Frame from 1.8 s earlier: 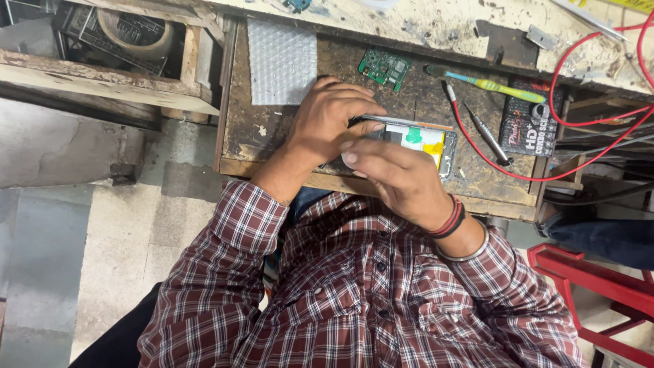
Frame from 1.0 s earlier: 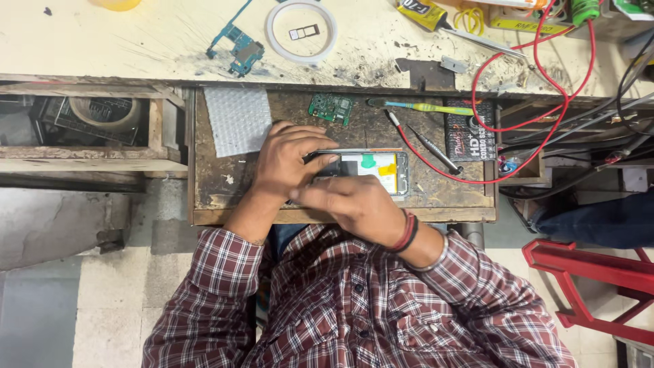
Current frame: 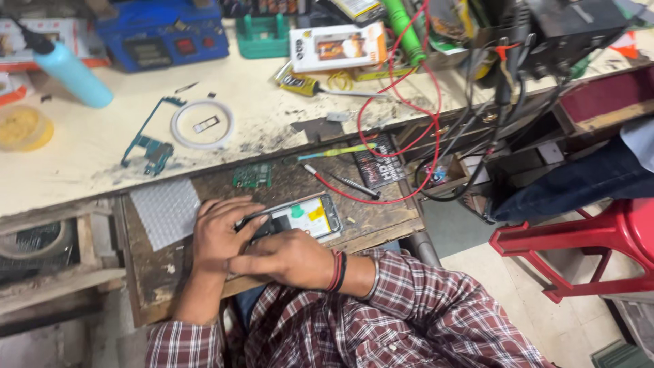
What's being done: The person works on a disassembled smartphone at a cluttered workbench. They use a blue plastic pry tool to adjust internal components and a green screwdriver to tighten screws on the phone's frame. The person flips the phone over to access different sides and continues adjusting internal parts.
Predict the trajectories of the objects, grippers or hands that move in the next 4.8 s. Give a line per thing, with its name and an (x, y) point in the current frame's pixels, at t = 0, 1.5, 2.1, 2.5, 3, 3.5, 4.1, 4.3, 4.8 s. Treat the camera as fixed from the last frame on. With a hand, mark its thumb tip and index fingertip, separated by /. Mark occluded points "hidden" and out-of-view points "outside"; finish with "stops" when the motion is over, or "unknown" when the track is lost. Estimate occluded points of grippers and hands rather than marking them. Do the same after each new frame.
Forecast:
smartphone with open back: (296, 220) (296, 223) (302, 199) (285, 216) (270, 217) (282, 215) (296, 211) (299, 211) (313, 221)
left hand: (264, 219)/(259, 208) (287, 253)/(273, 201) (245, 204)/(303, 177) (231, 205)/(302, 177) (218, 206)/(289, 182) (231, 204)/(301, 181) (248, 200)/(309, 181) (254, 199)/(313, 178) (282, 215)/(332, 203)
right hand: (258, 270)/(228, 270) (325, 239)/(311, 213) (337, 220)/(323, 214) (328, 243)/(313, 238) (340, 220)/(331, 209) (256, 120)/(257, 110) (195, 129)/(190, 115) (207, 121)/(209, 109) (305, 182)/(295, 174)

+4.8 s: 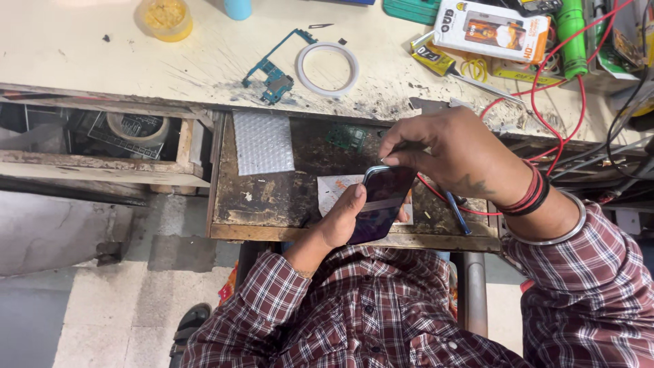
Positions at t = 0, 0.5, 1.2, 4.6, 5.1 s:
smartphone with open back: (381, 203) (379, 205) (366, 210) (403, 222) (401, 219)
left hand: (357, 187)/(403, 192) (358, 187)/(403, 193) (343, 176)/(386, 186) (407, 236)/(430, 219) (408, 230)/(433, 214)
right hand: (394, 163)/(387, 151) (391, 172)/(377, 161) (366, 205)/(362, 132) unknown

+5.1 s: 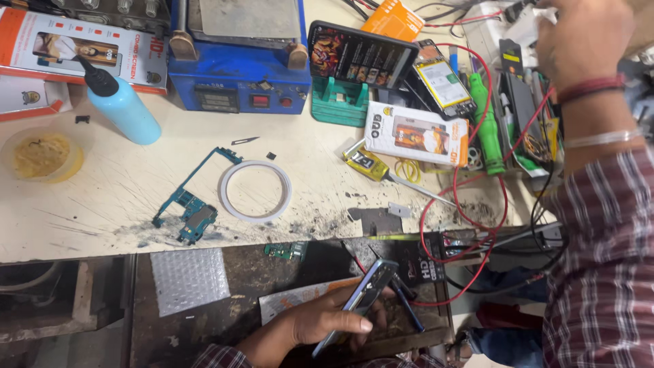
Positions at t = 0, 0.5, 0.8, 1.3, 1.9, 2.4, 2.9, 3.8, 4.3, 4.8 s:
smartphone with open back: (357, 306) (350, 286) (350, 278) (342, 270) (335, 280) (329, 335) (330, 341) (401, 358) outside outside
green-handled tool with red cord: (485, 125) (477, 99) (504, 120) (579, 200) (459, 285) (452, 319) (444, 316) (479, 300) (458, 330) (445, 340)
left hand: (364, 324)/(388, 292) (357, 299)/(384, 275) (356, 291)/(381, 265) (349, 284)/(379, 252) (339, 286)/(369, 272) (327, 333)/(355, 309) (329, 339)/(356, 319) (410, 364)/(433, 356) outside/(387, 354) outside/(368, 359)

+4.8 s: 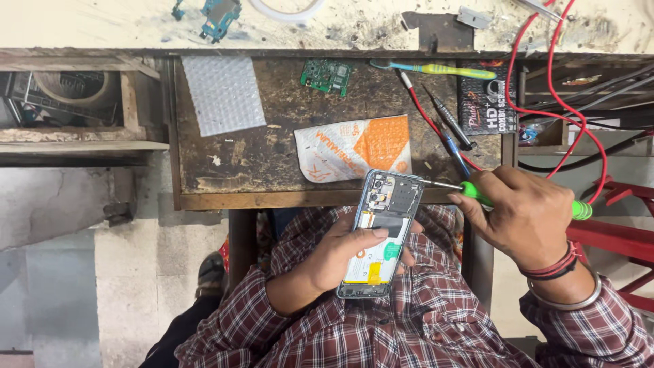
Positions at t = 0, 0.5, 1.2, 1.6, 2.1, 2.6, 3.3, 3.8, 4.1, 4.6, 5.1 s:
green-handled tool with red cord: (501, 195) (493, 195) (488, 194) (483, 193) (482, 192) (480, 192) (480, 193) (481, 193) (488, 197) stops
right hand: (451, 197)/(478, 186) (446, 196)/(471, 181) (438, 194)/(463, 183) (434, 194)/(459, 184) (430, 195)/(454, 181) (430, 194)/(455, 181) (429, 196)/(456, 181) (432, 193)/(456, 181) (441, 195)/(463, 184) (443, 193)/(465, 184) (446, 192)/(469, 183)

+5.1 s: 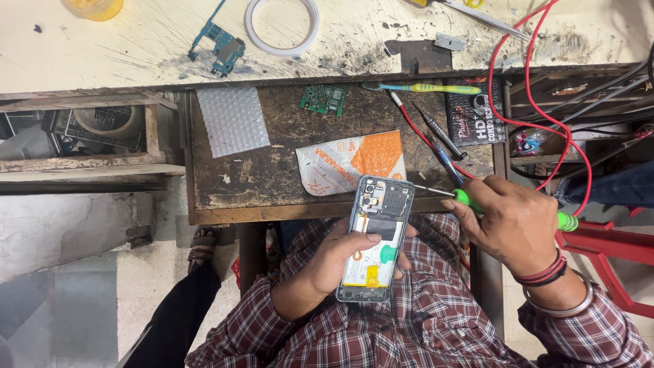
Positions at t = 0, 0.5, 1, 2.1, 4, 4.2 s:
smartphone with open back: (375, 239) (378, 240) (377, 238) (394, 235) (427, 178) (420, 174)
green-handled tool with red cord: (494, 205) (487, 203) (489, 201) (473, 167) (417, 117) (417, 117)
left hand: (373, 237)/(401, 219) (375, 238)/(404, 222) (375, 236)/(402, 218) (391, 234)/(417, 209) (417, 181)/(434, 156) (412, 175)/(430, 152)
right hand: (446, 202)/(468, 193) (438, 202)/(462, 193) (439, 199)/(462, 190) (455, 164)/(454, 145) outside (458, 36)/(449, 25)

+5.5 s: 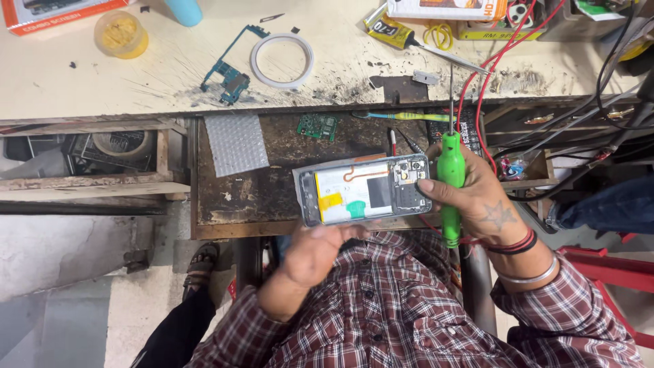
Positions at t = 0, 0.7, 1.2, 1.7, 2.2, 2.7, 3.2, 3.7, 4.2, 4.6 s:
smartphone with open back: (365, 190) (314, 189) (306, 196) (308, 200) (307, 201) (311, 201) (312, 200) stops
green-handled tool with red cord: (451, 176) (443, 199) (451, 212) (453, 214) (450, 214) (451, 215) (450, 215) stops
left hand: (328, 224)/(351, 194) (335, 195)/(324, 162) (330, 204)/(321, 176) (331, 208)/(327, 184) (331, 208)/(329, 191) (335, 210)/(337, 196) (335, 209)/(333, 191) (338, 211)/(338, 195) stops
right hand: (422, 185)/(428, 160) (424, 207)/(426, 178) (417, 213)/(419, 188) (418, 211)/(420, 188) (415, 213)/(420, 190) (415, 214)/(419, 191) (413, 212)/(418, 190) (411, 215)/(416, 193) stops

